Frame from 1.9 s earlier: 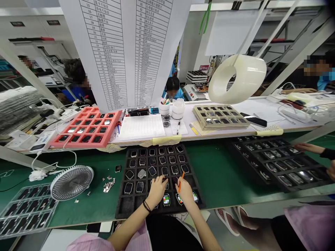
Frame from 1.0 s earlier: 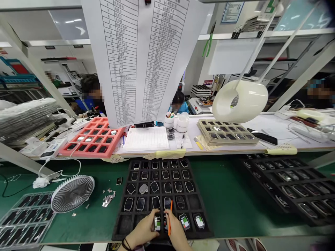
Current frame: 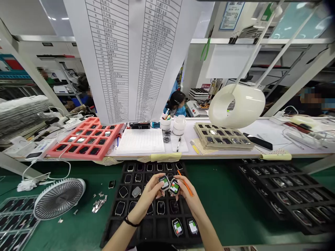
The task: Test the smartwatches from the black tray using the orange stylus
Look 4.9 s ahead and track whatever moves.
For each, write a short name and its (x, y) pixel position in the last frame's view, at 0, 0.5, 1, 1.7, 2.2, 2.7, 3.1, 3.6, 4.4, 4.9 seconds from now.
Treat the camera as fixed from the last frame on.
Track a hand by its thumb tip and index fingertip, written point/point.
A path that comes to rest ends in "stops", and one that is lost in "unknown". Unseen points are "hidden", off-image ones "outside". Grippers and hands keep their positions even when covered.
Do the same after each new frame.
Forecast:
silver smartwatch: (164, 183) (164, 185) (163, 185) (163, 186) (155, 193) (164, 186) (164, 184) (163, 182) (161, 181) (162, 184)
left hand: (164, 180)/(165, 175) (164, 181)/(166, 177) (165, 182)/(165, 178) (162, 183)/(164, 178) (153, 209)/(160, 179) (168, 195)/(167, 175) (166, 193)/(165, 172) (162, 185)/(165, 171) stops
right hand: (179, 181)/(174, 178) (176, 185)/(172, 178) (174, 188)/(171, 178) (174, 187)/(171, 178) (177, 185)/(173, 178) (174, 188)/(171, 178) (174, 187)/(171, 178) (175, 186)/(172, 177) (171, 189)/(171, 177) (172, 189)/(172, 178)

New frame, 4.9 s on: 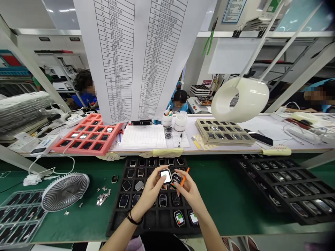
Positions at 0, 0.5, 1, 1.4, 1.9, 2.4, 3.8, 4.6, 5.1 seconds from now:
left hand: (166, 175)/(169, 167) (164, 175)/(167, 167) (168, 180)/(167, 166) (165, 175)/(170, 175) (167, 177)/(170, 169) (165, 175)/(170, 173) (170, 180)/(168, 168) (163, 172)/(167, 170) (169, 179)/(166, 165)

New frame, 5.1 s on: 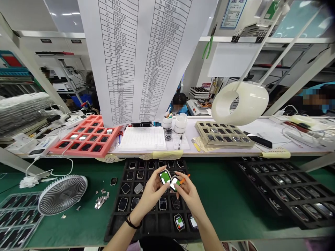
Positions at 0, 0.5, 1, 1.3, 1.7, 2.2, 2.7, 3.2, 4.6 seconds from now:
silver smartwatch: (165, 177) (165, 177) (165, 186) (163, 187) (165, 181) (164, 180) (164, 180) (164, 178) (165, 181)
silver smartwatch: (175, 183) (175, 183) (177, 188) (179, 190) (176, 184) stops
left hand: (169, 182)/(167, 167) (165, 178)/(166, 167) (163, 177)/(169, 176) (166, 180)/(169, 179) (170, 184)/(169, 173) (168, 181)/(168, 171) (166, 180)/(168, 170) (166, 182)/(166, 169) (167, 189)/(169, 171)

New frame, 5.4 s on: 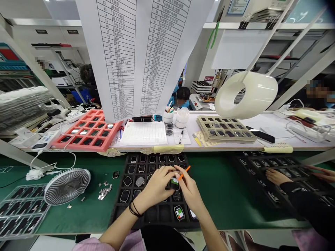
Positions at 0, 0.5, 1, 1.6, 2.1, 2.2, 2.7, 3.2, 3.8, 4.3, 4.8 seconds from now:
orange stylus: (184, 174) (182, 179) (184, 179) (192, 173) (212, 194) (213, 194) (213, 194) (208, 194) (210, 195) (207, 194) (212, 192)
right hand: (178, 175)/(173, 166) (177, 181)/(171, 170) (177, 184)/(173, 169) (185, 176)/(182, 165) (219, 192)/(200, 193) (220, 192)/(200, 193) (220, 193)/(201, 193) (208, 189)/(194, 193) (195, 184)/(184, 190) (192, 183)/(181, 189) (199, 181)/(187, 188)

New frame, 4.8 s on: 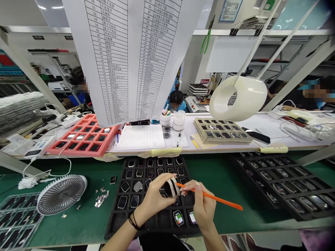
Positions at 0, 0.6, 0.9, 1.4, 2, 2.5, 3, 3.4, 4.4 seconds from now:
orange stylus: (209, 196) (211, 197) (212, 199) (209, 200) (203, 198) (195, 191) stops
silver smartwatch: (171, 188) (172, 189) (172, 190) (170, 189) (171, 190) (167, 185) (168, 180) (164, 177) (165, 189)
left hand: (173, 194)/(177, 176) (174, 195)/(179, 178) (175, 195)/(179, 178) (172, 195)/(177, 177) (174, 196)/(178, 177) (178, 195)/(175, 171) (175, 189)/(169, 172) (169, 178)/(167, 170) (170, 190)/(169, 173)
right hand: (196, 185)/(185, 192) (199, 186)/(186, 193) (199, 187)/(187, 195) (195, 188)/(183, 194) (190, 183)/(185, 185) (178, 183)/(191, 189) (183, 179)/(193, 189) (181, 179)/(192, 189) (180, 180)/(191, 190)

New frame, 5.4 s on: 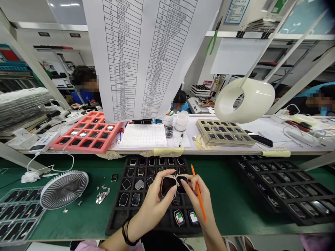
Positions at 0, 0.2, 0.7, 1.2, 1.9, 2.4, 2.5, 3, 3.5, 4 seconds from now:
orange stylus: (199, 193) (199, 193) (199, 192) (204, 194) (203, 199) (185, 194) (171, 197) (142, 218) (149, 222) (195, 215)
silver smartwatch: (169, 186) (169, 186) (168, 185) (134, 199) (172, 192) (157, 188) (145, 188) (125, 220) (121, 223) (119, 221)
silver smartwatch: (182, 183) (182, 183) (182, 184) (184, 184) (186, 188) (171, 187) (161, 191) (137, 214) (136, 223) (136, 220)
left hand: (174, 187)/(174, 172) (175, 186)/(175, 172) (173, 186)/(172, 172) (137, 194)/(136, 191) (178, 199)/(172, 174) (158, 186)/(160, 177) (147, 188)/(149, 181) (122, 216)/(129, 210) (117, 221)/(125, 216) (181, 224)/(178, 214)
right hand: (183, 181)/(194, 191) (183, 181)/(194, 190) (183, 181)/(195, 190) (187, 182)/(200, 192) (186, 185)/(200, 197) (171, 185)/(181, 194) (160, 190)/(169, 197) (135, 215)/(140, 220) (144, 218)/(144, 221) (191, 209)/(189, 209)

